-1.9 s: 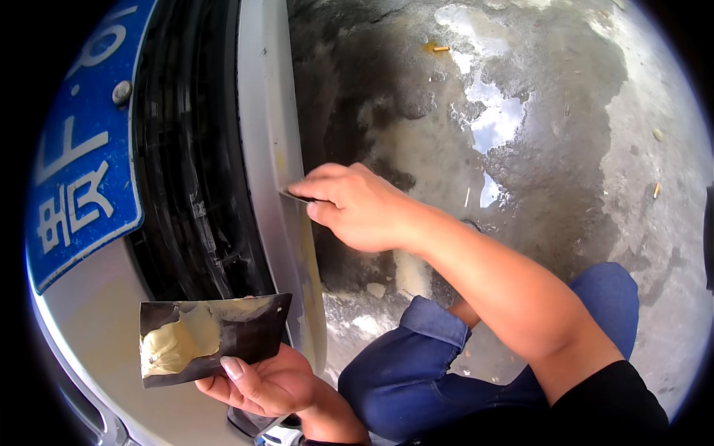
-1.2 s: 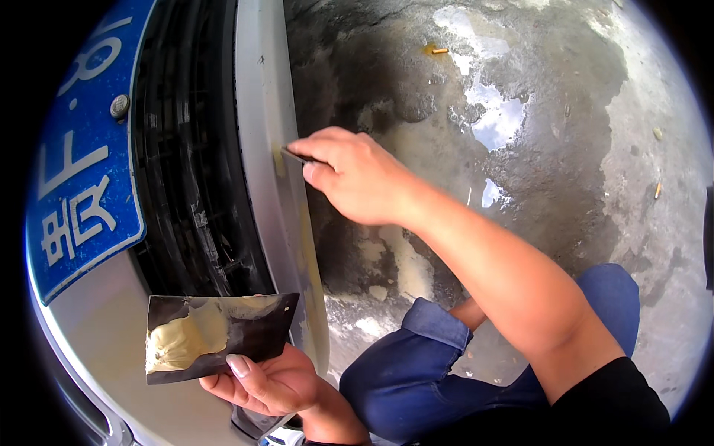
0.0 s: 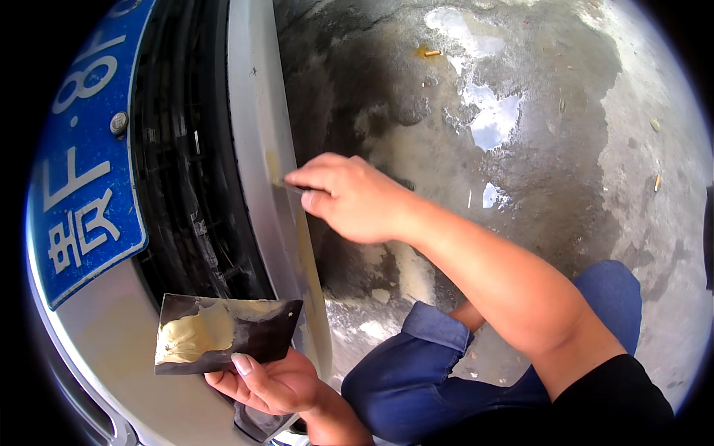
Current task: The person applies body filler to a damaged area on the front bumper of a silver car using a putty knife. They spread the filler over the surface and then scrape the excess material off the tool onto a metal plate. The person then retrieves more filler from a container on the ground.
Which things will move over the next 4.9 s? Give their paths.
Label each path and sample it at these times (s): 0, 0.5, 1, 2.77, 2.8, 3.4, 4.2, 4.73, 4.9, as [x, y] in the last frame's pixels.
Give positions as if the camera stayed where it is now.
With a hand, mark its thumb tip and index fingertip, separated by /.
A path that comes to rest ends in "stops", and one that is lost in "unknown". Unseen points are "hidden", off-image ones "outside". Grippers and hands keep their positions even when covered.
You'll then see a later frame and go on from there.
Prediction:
metal plate with yellow filler: [226, 332] [245, 333] [244, 314] [247, 298] [247, 298] [247, 301] [253, 312] stops
flat metal putty scraper: [299, 187] [304, 96] [269, 75] [271, 55] [271, 57] [269, 86] [266, 67] [274, 54] [265, 82]
left hand: [240, 360]/[200, 340] [263, 363]/[216, 343] [254, 341]/[221, 319] [256, 328]/[225, 304] [257, 328]/[226, 304] [255, 328]/[226, 304] [260, 341]/[230, 316] stops
right hand: [309, 195]/[297, 177] [310, 105]/[303, 90] [275, 82]/[268, 70] [297, 64]/[266, 61] [296, 63]/[265, 60] [281, 90]/[267, 81] [278, 87]/[255, 71] [279, 65]/[266, 54] [282, 98]/[262, 89]

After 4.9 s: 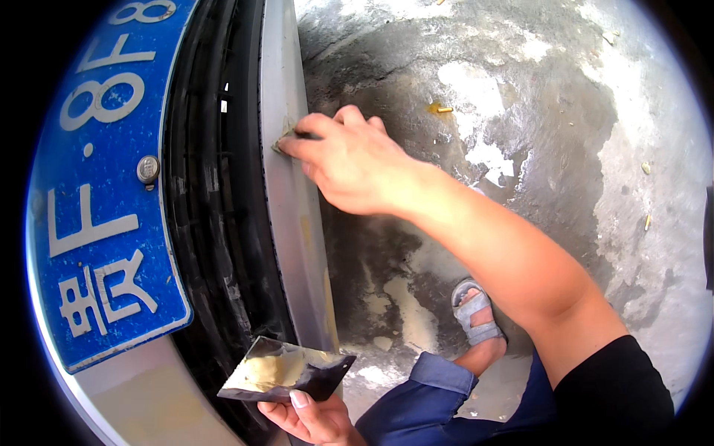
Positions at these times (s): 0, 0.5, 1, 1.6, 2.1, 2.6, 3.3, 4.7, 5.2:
metal plate with yellow filler: [286, 370] [294, 352] [340, 275] [311, 300] [280, 229] [275, 210] [253, 268] [253, 238] [252, 260]
flat metal putty scraper: [297, 142] [306, 164] [461, 273] [312, 138] [355, 136] [366, 184] [311, 137] [334, 145] [324, 154]
left hand: [294, 396]/[261, 374] [301, 382]/[272, 359] [343, 305]/[326, 274] [326, 326]/[284, 302] [297, 263]/[259, 242] [292, 245]/[253, 225] [280, 292]/[219, 280] [262, 272]/[210, 250] [268, 290]/[216, 269]
right hand: [315, 162]/[293, 148] [326, 183]/[301, 170] [476, 313]/[448, 286] [324, 167]/[300, 143] [368, 164]/[347, 139] [380, 217]/[353, 203] [317, 164]/[297, 136] [352, 175]/[331, 145] [329, 188]/[300, 165]

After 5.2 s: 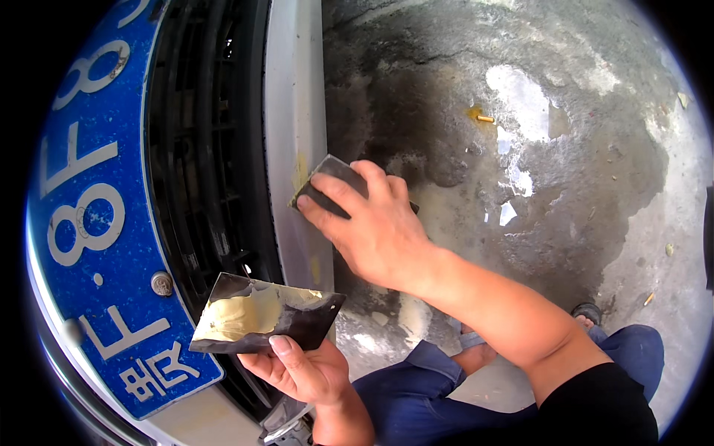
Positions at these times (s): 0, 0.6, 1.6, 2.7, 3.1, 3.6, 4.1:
metal plate with yellow filler: [266, 316] [264, 311] [261, 316] [263, 313] [275, 297] [272, 320] [272, 314]
flat metal putty scraper: [339, 192] [341, 200] [348, 202] [333, 189] [345, 280] [347, 171] [346, 182]
left hand: [280, 344]/[236, 323] [277, 340]/[236, 320] [276, 342]/[228, 324] [278, 338]/[233, 318] [283, 332]/[242, 302] [285, 348]/[241, 326] [284, 343]/[242, 323]
right hand: [341, 229]/[312, 204] [344, 236]/[311, 212] [349, 236]/[322, 218] [341, 223]/[318, 199] [403, 317]/[356, 292] [362, 197]/[324, 191] [365, 206]/[327, 204]

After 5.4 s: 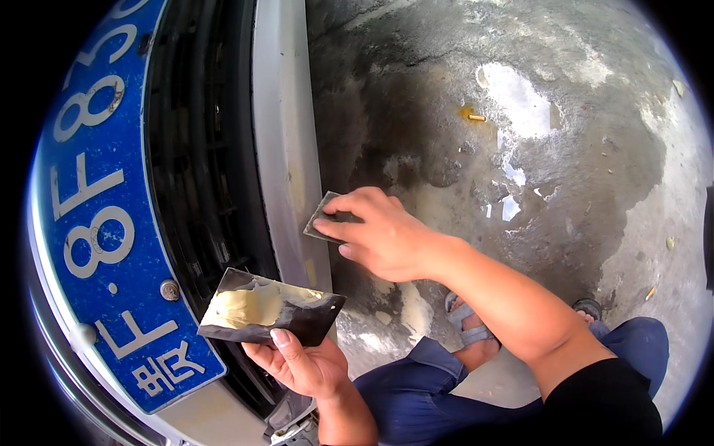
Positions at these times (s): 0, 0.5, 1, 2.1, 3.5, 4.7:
metal plate with yellow filler: [270, 309] [278, 312] [288, 317] [292, 328] [283, 305] [268, 334]
flat metal putty scraper: [337, 220] [359, 189] [373, 163] [325, 154] [368, 230] [335, 257]
left hand: [278, 338]/[241, 314] [289, 341]/[248, 320] [298, 345]/[262, 314] [301, 355]/[265, 327] [297, 334]/[263, 314] [286, 348]/[235, 350]
right hand: [349, 250]/[325, 226] [366, 214]/[352, 182] [345, 187]/[376, 145] [294, 179]/[345, 132] [372, 250]/[359, 216] [336, 275]/[324, 243]

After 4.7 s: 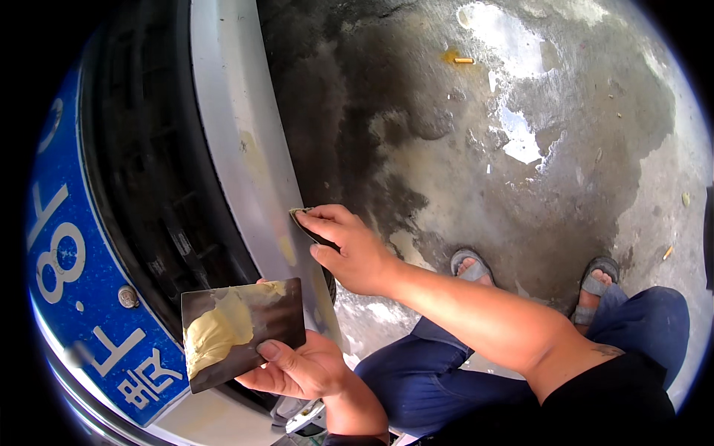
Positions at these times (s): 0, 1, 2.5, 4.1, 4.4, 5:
metal plate with yellow filler: [243, 330] [242, 328] [233, 327] [239, 317] [240, 322] [239, 315]
flat metal putty scraper: [317, 231] [313, 227] [326, 201] [307, 210] [303, 190] [342, 176]
left hand: [266, 343]/[211, 352] [262, 342]/[213, 347] [254, 343]/[203, 346] [259, 336]/[204, 335] [258, 341]/[207, 342] [254, 338]/[210, 333]
right hand: [321, 250]/[303, 217] [319, 250]/[300, 215] [331, 220]/[316, 188] [314, 230]/[291, 194] [312, 208]/[293, 178] [350, 199]/[335, 169]

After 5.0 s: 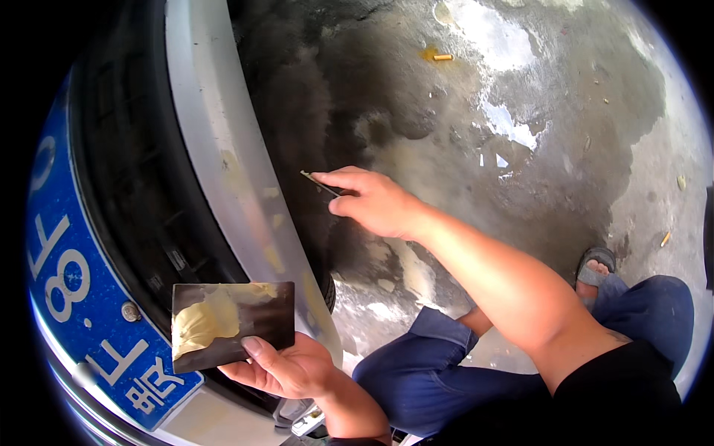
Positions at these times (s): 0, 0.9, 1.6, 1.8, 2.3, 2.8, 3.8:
metal plate with yellow filler: [233, 323] outside hidden hidden hidden hidden hidden
flat metal putty scraper: [325, 186] outside hidden hidden hidden hidden hidden
left hand: [247, 344]/[208, 341] outside unknown
right hand: [333, 208]/[318, 180] outside unknown

